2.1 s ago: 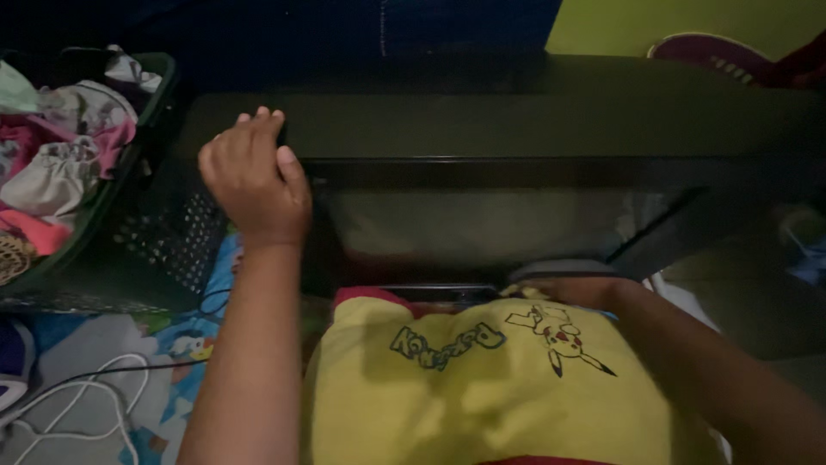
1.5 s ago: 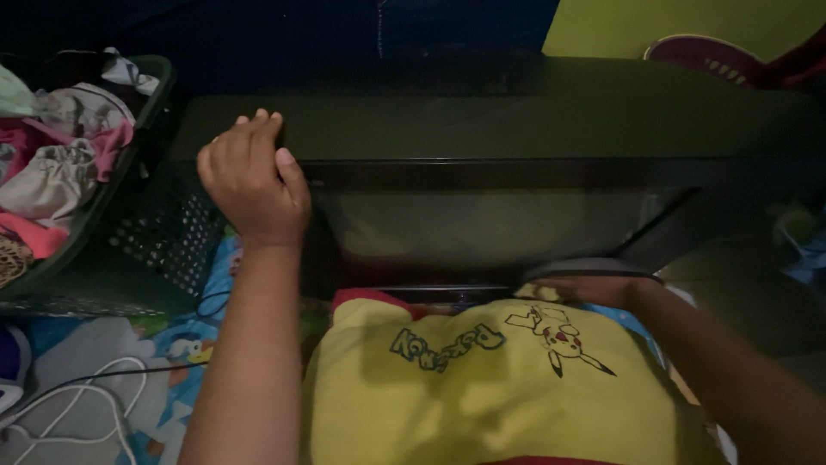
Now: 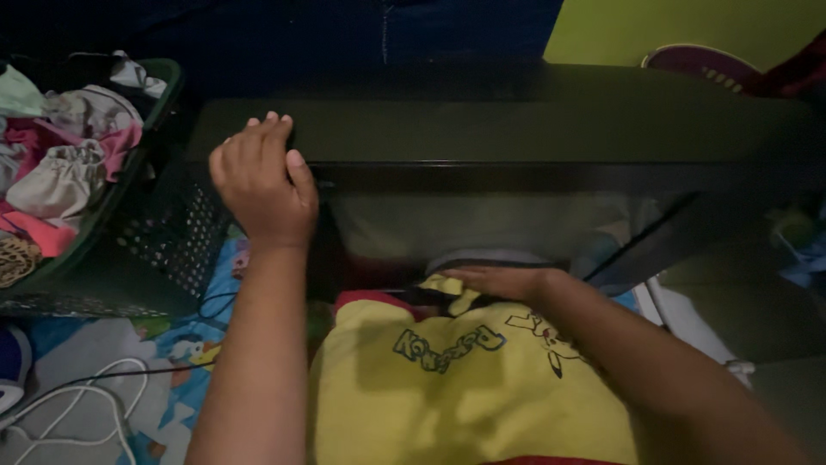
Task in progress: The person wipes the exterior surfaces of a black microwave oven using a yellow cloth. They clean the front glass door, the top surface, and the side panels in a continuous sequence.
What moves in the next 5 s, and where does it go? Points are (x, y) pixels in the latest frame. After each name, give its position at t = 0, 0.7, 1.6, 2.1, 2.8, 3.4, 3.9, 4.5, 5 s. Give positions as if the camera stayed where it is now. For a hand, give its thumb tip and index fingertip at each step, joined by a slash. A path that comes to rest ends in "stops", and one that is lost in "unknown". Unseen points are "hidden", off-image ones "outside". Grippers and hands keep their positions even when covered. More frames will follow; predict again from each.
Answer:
yellow and gray cleaning cloth: (472, 280) (584, 272) (398, 266) (394, 262) (563, 261) (590, 259) (426, 243) (380, 242) (479, 245)
right hand: (463, 295)/(440, 272) (592, 273)/(583, 262) (403, 276)/(379, 258) (403, 277)/(371, 265) (578, 277)/(553, 263) (616, 279)/(601, 263) (446, 256)/(416, 247) (399, 255)/(373, 242) (508, 251)/(503, 244)

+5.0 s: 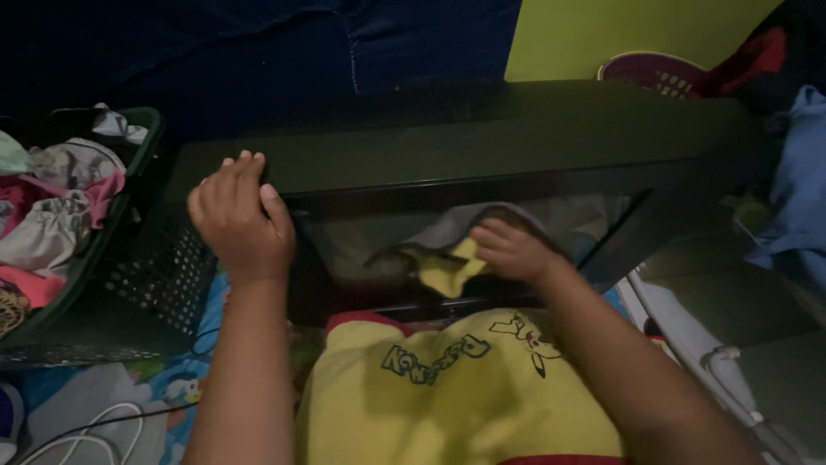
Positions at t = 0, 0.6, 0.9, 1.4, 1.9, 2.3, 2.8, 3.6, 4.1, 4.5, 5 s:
yellow and gray cleaning cloth: (458, 253) (558, 238) (566, 236) (538, 236) (526, 238) (538, 253) (520, 251) (577, 237) (446, 245) (335, 252) (387, 247)
left hand: (265, 182)/(258, 162) (262, 182)/(257, 164) (258, 186)/(242, 156) (548, 328)/(588, 295) (541, 304)/(559, 250) (539, 288)/(556, 246) (496, 270)/(534, 257) (540, 247)/(584, 234) (448, 243)/(451, 223) (341, 267)/(335, 242) (373, 264)/(391, 243)
right hand: (486, 256)/(481, 249) (552, 242)/(567, 211) (556, 232)/(571, 214) (507, 255)/(513, 244) (507, 263)/(508, 254) (568, 263)/(573, 241) (638, 163)/(647, 132) (658, 159)/(651, 126) (679, 149)/(662, 132) (683, 139)/(675, 128) (672, 140)/(669, 117)

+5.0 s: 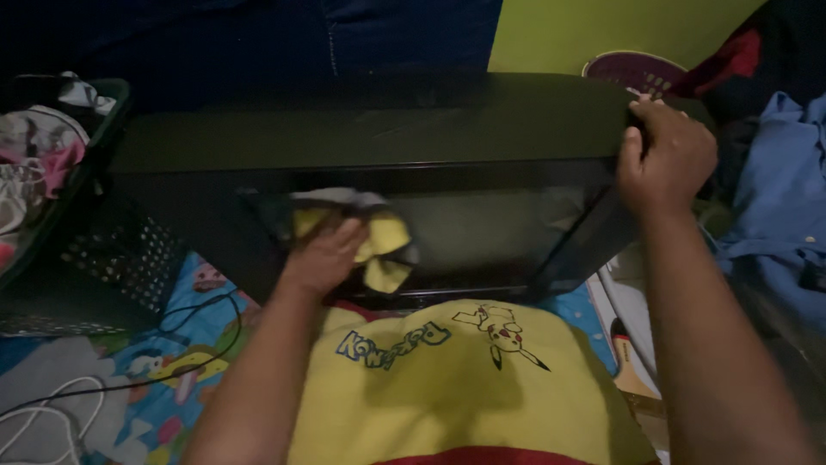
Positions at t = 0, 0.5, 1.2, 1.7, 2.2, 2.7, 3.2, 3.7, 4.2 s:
yellow and gray cleaning cloth: (359, 235) (514, 234) (511, 249) (355, 247) (316, 258) (447, 251) (537, 250) (436, 266) (313, 270)
left hand: (344, 252)/(364, 232) (490, 241)/(519, 224) (511, 249)/(516, 239) (354, 242)/(353, 244) (327, 252)/(330, 241) (456, 252)/(461, 246) (540, 260)/(552, 243) (439, 269)/(438, 277) (293, 290)/(307, 283)

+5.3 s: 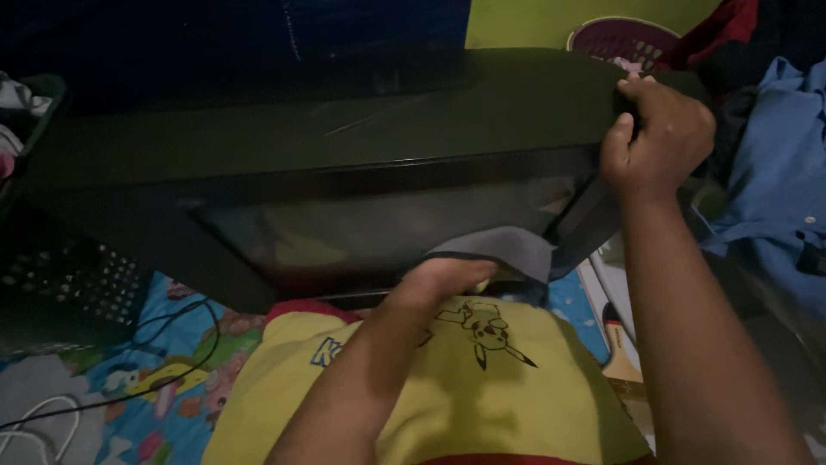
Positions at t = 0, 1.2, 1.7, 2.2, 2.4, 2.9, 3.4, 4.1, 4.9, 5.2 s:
yellow and gray cleaning cloth: (501, 256) (291, 291) (359, 284) (427, 275) (459, 273) (501, 266) (534, 219) (477, 271) (475, 250) (482, 220)
left hand: (490, 268)/(496, 264) (283, 298)/(290, 291) (378, 282)/(386, 288) (446, 276)/(453, 271) (475, 275)/(482, 267) (508, 276)/(529, 258) (524, 225)/(543, 211) (478, 292)/(498, 263) (449, 260)/(473, 257) (454, 232)/(465, 225)

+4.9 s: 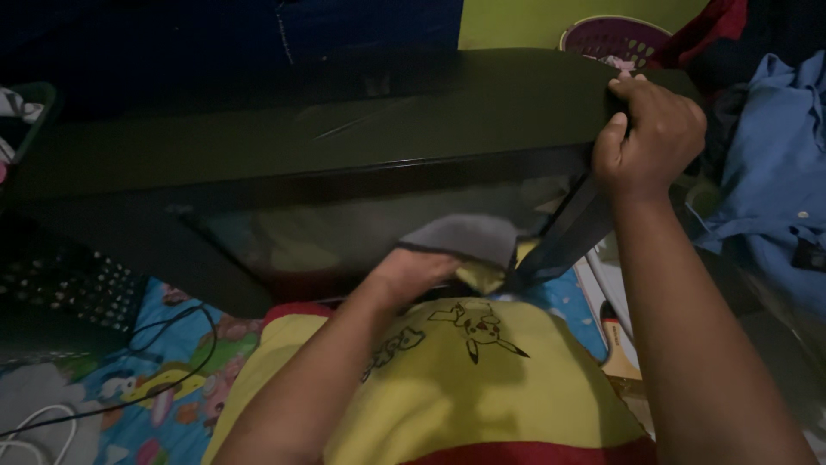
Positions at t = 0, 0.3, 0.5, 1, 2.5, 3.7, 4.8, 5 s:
yellow and gray cleaning cloth: (470, 248) (475, 217) (460, 230) (429, 275) (405, 238) (386, 276) (378, 272) (379, 284)
left hand: (444, 258)/(468, 255) (447, 230)/(458, 223) (448, 237)/(453, 235) (418, 294)/(428, 291) (417, 244)/(415, 231) (382, 290)/(399, 278) (388, 278)/(396, 273) (389, 290)/(397, 281)

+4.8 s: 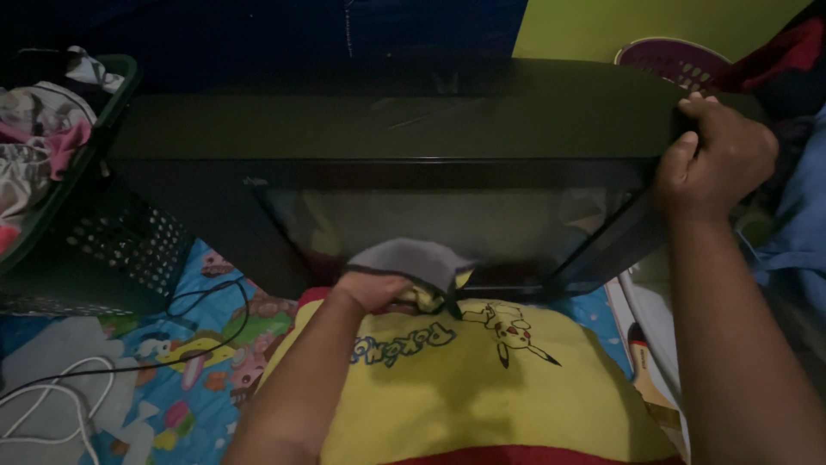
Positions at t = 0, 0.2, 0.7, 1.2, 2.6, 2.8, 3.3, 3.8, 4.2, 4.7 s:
yellow and gray cleaning cloth: (414, 269) (412, 281) (408, 280) (395, 244) (396, 281) (395, 268) (353, 231) (338, 258) (359, 274) (351, 267)
left hand: (424, 276)/(431, 272) (422, 288)/(430, 281) (420, 281)/(427, 275) (388, 253)/(393, 235) (408, 286)/(414, 282) (397, 276)/(399, 269) (352, 243)/(347, 223) (334, 248)/(300, 233) (332, 273)/(327, 270) (369, 265)/(361, 255)

